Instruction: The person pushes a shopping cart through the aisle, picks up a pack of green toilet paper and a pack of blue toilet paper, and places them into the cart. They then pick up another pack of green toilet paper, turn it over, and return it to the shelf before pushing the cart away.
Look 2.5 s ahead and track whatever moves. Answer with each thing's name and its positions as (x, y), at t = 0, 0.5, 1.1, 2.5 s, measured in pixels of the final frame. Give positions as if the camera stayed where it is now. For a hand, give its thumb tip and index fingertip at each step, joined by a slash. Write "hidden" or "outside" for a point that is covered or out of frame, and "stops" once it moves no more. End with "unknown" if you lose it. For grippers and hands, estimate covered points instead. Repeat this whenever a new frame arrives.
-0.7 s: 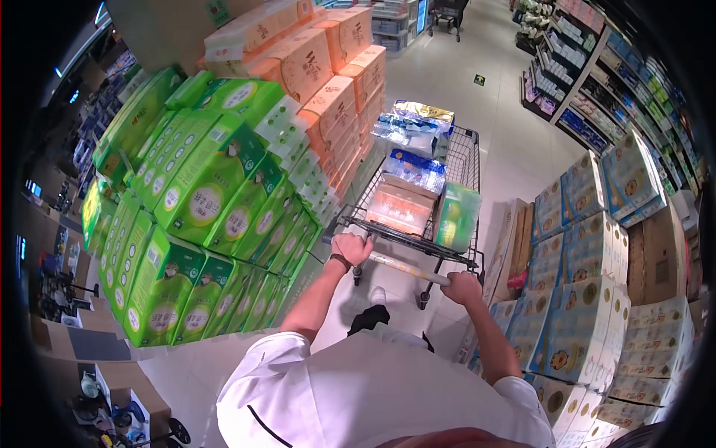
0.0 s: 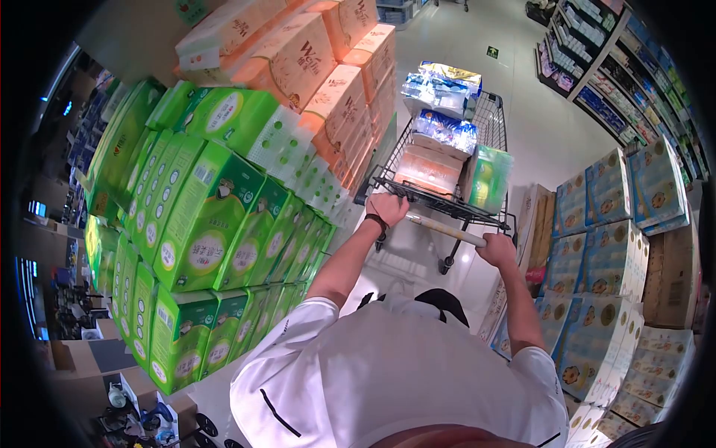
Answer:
black wire shopping cart: (450, 166) (457, 131) (473, 94) (464, 43)
left hand: (406, 199)/(391, 209) (420, 163)/(405, 173) (443, 121)/(430, 132) (455, 72)/(450, 73)
right hand: (480, 247)/(485, 246) (492, 207)/(496, 205) (509, 157)/(512, 156) (510, 82)/(512, 81)

